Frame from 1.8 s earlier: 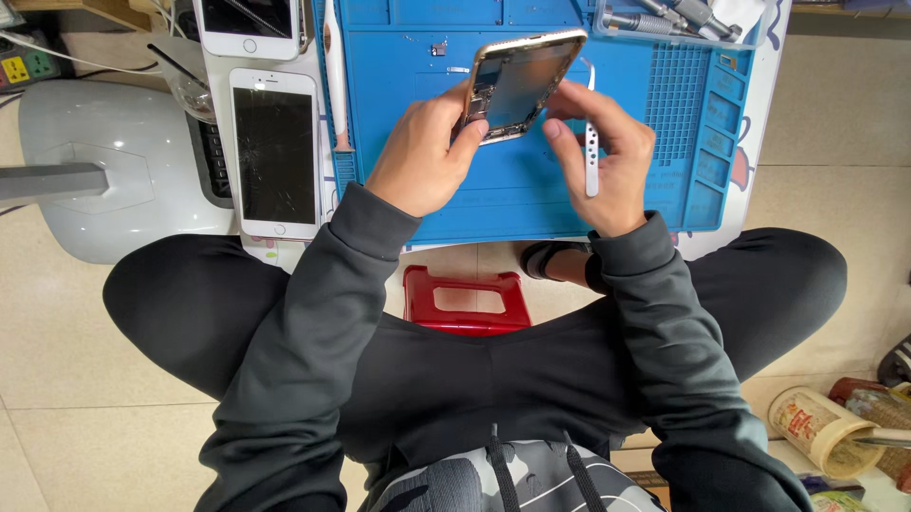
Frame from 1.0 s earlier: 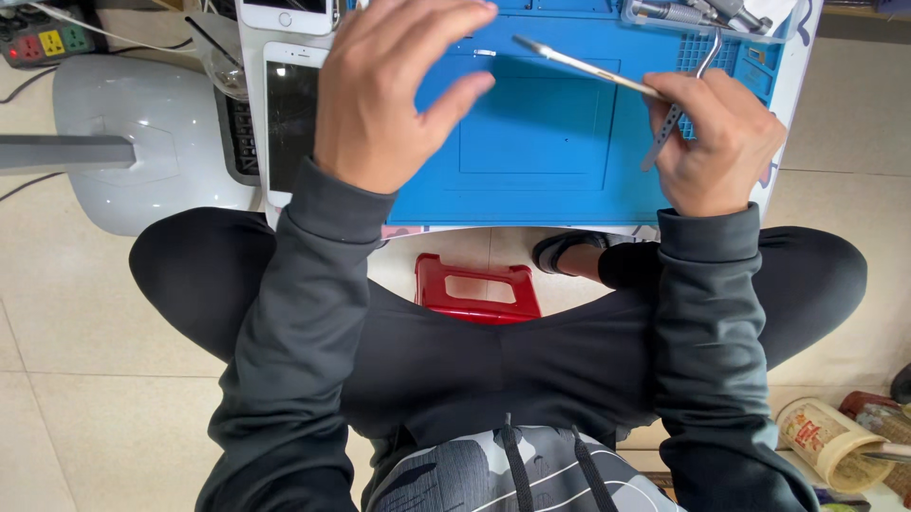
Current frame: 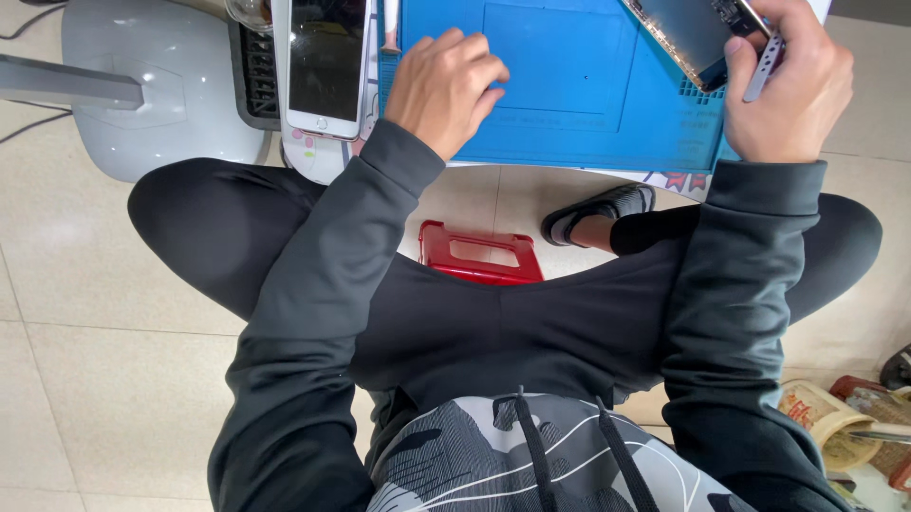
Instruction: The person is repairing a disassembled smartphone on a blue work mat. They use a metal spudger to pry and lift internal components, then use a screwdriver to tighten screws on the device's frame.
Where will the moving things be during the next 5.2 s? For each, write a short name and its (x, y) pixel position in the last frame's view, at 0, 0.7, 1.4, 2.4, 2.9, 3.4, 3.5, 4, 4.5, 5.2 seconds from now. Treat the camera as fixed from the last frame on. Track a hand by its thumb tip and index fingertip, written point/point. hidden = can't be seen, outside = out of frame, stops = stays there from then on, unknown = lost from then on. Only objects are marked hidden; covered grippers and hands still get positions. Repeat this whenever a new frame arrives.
open smartphone housing: (690, 28) (716, 27) (851, 24) (578, 82) (569, 70) stops
curved metal tweezers: (770, 54) (796, 53) outside (668, 52) (633, 39) (683, 39) (685, 48) (675, 35) (646, 22) (626, 11)
left hand: (500, 87)/(495, 79) (566, 101)/(589, 69) (553, 67)/(556, 100) (542, 58)/(536, 55) (561, 78)/(557, 52) (563, 96)/(560, 72) (558, 96)/(555, 72) (577, 125)/(585, 91) (623, 130)/(636, 126) (735, 187)/(770, 152)
right hand: (745, 44)/(745, 13) (771, 45)/(781, 8) (908, 58)/outside (627, 42)/(652, 12) (594, 45)/(613, 6) (670, 26)/outside (679, 27)/outside outside outside outside/(638, 43)

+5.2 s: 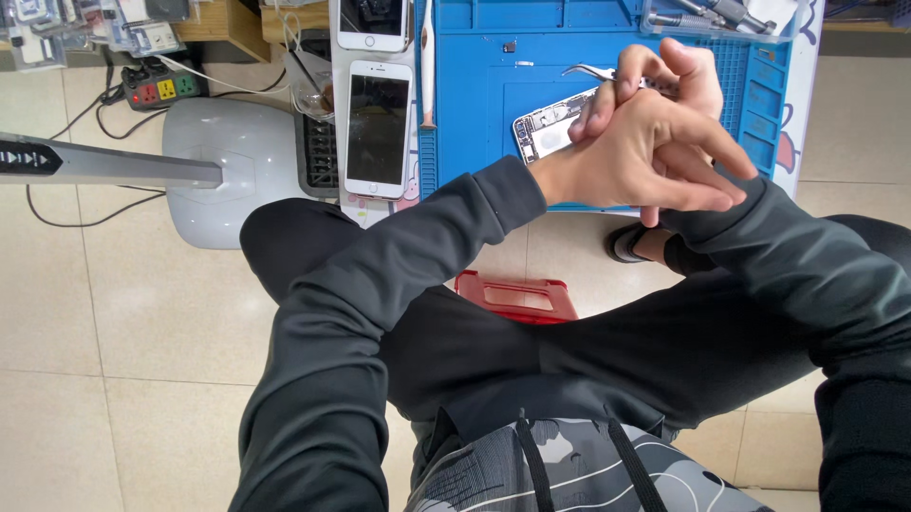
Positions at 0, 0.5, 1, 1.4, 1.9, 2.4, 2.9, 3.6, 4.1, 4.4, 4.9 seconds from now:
open smartphone housing: (569, 127) (569, 127) (569, 127) (569, 127) (569, 127) (569, 127) (569, 127) (576, 125) (581, 130) (586, 144) (635, 183)
curved metal tweezers: (612, 77) (619, 66) (686, 47) (727, 64) (693, 86) (685, 64) (639, 90) (628, 121) (609, 139) (701, 94) (732, 54)
left hand: (725, 207)/(750, 176) (754, 129)/(759, 96) (680, 54)/(675, 41) (573, 117)/(568, 116) (552, 93)/(552, 83) (556, 91)/(558, 63) (570, 107)/(569, 80) (553, 116)/(557, 75) (560, 149)/(560, 89) (572, 142)/(578, 129) (609, 202)/(623, 167)
right hand: (662, 44)/(626, 99) (734, 91)/(675, 29) (663, 34)/(647, 13) (701, 46)/(680, 88) (676, 67)/(678, 64) (651, 58)/(649, 59) (606, 87)/(600, 92) (603, 106)/(600, 105) (609, 121)/(593, 120) (671, 72)/(670, 67) (701, 31)/(704, 26)

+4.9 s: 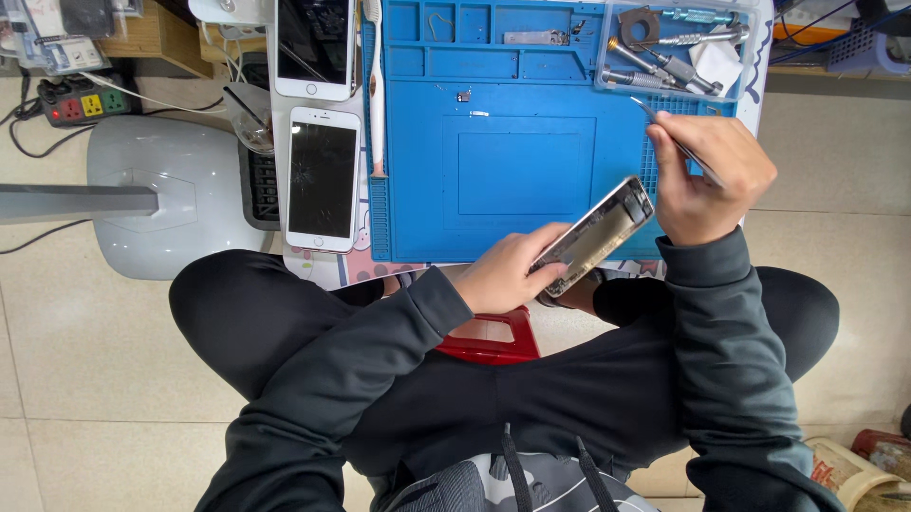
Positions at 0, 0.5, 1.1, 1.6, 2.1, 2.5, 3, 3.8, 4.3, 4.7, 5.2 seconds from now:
open smartphone housing: (594, 238) (527, 139) (546, 161) (537, 155) (544, 153) (554, 164) (538, 192) (534, 202) (536, 209) stops
curved metal tweezers: (683, 145) (733, 135) (717, 135) (665, 137) (643, 137) (655, 127) (572, 190) (627, 143) (604, 147) (604, 140) (582, 134)
left hand: (567, 270)/(581, 232) (484, 178)/(510, 136) (493, 174)/(524, 156) (473, 182)/(506, 155) (473, 181)/(506, 165) (501, 166)/(519, 167) (520, 196)/(536, 194) (540, 189)/(540, 131) (540, 190)/(533, 139) (541, 193)/(532, 141) (538, 197)/(526, 142)
right hand: (654, 120)/(656, 115) (708, 100)/(711, 96) (692, 103)/(696, 100) (649, 111)/(645, 110) (630, 119)/(624, 121) (643, 111)/(638, 108) (541, 200)/(544, 185) (605, 137)/(602, 124) (583, 135)/(585, 127) (588, 130)/(591, 120) (569, 130)/(572, 123)

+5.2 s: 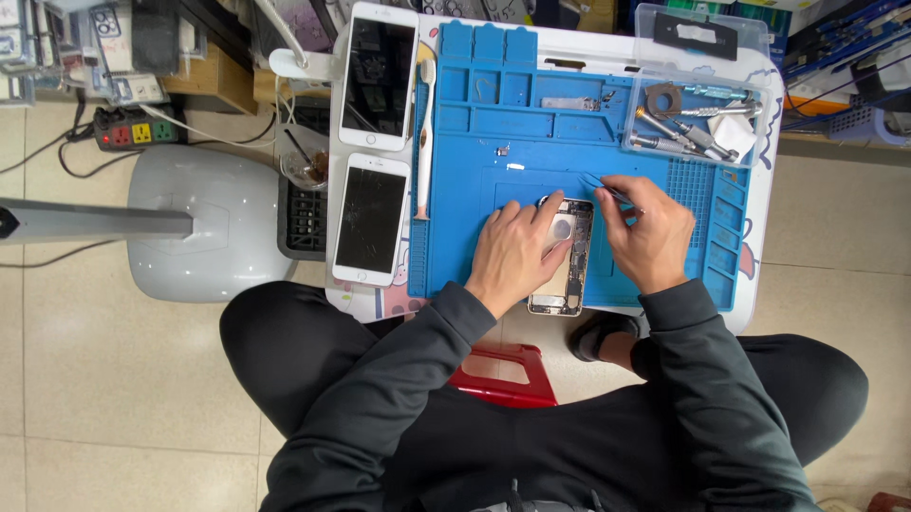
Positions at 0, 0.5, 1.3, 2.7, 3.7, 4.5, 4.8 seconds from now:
curved metal tweezers: (613, 195) (602, 177) (501, 140) (621, 218) (603, 214) (601, 215) (595, 221)
left hand: (570, 248)/(560, 197) (560, 255)/(555, 208) (548, 264)/(539, 238) (563, 263)/(545, 220) (557, 237)/(549, 209) (551, 214)/(551, 200) (550, 208)/(553, 203)
right hand: (602, 190)/(605, 185) (582, 170)/(582, 166) (491, 140)/(492, 142) (605, 205)/(599, 203) (587, 203)/(582, 201) (588, 207)/(582, 207) (582, 210)/(578, 211)

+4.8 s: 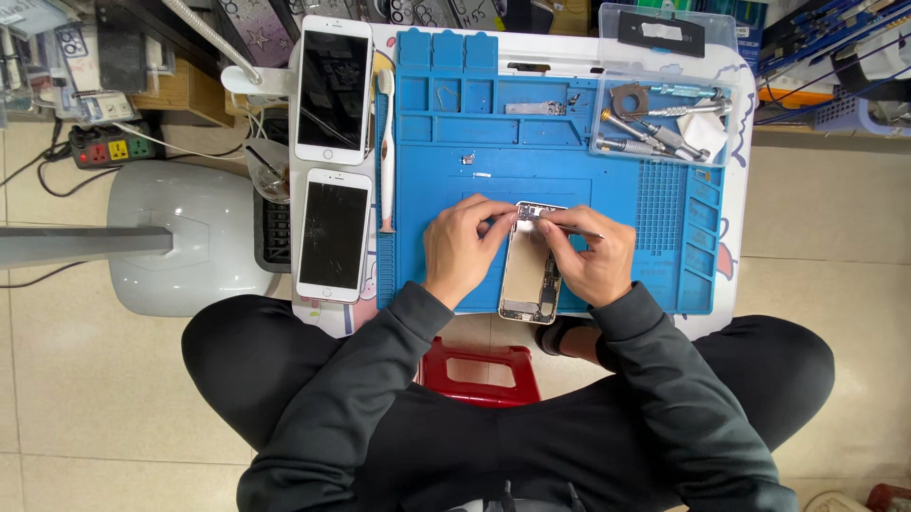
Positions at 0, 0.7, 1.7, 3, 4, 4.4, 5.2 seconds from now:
curved metal tweezers: (558, 225) (559, 209) (566, 218) (556, 219) (609, 193) (646, 200) (629, 220)
tiny phone component: (518, 216) (521, 212) (539, 220) (526, 223) hidden hidden hidden
left hand: (514, 212)/(518, 206) (512, 206)/(523, 199) (528, 224)/(535, 218) (523, 236)/(525, 235) (508, 239)/(518, 238) (518, 238)/(520, 248) (536, 281)/(545, 239)
right hand: (545, 214)/(541, 215) (534, 213)/(537, 205) (541, 225)/(547, 222) (539, 234)/(537, 239) (602, 213)/(605, 215) (643, 213)/(628, 206) (629, 224)/(629, 216)

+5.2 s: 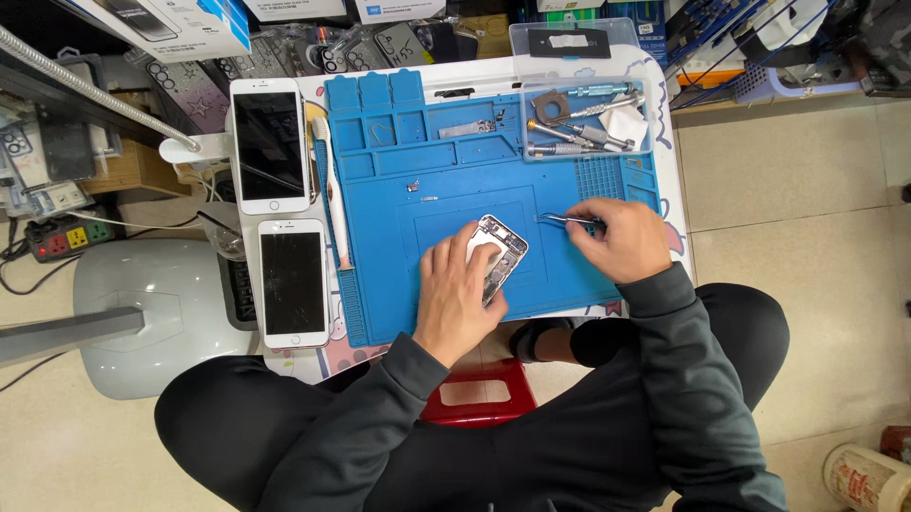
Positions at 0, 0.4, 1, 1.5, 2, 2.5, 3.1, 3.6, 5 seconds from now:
open smartphone housing: (484, 266) (462, 256) stops
curved metal tweezers: (574, 220) (573, 220) (562, 222) (523, 243) (532, 236) (511, 262) (509, 262) (514, 260) (536, 232)
tiny phone component: hidden hidden hidden (489, 245) (464, 232) (478, 247) (476, 246) (479, 247) hidden
left hand: (499, 294)/(498, 253) (470, 292)/(487, 269) (476, 284)/(485, 261) (486, 251)/(483, 251) (458, 237)/(464, 235) (469, 246)/(476, 240) (470, 248)/(476, 242) (473, 247)/(477, 243) (504, 277)/(496, 234)
right hand: (575, 224)/(574, 216) (571, 222)/(572, 218) (563, 216)/(559, 217) (517, 240)/(513, 245) (518, 235)/(517, 231) (501, 259)/(502, 255) (501, 259)/(500, 257) (503, 257)/(502, 256) (531, 227)/(523, 225)

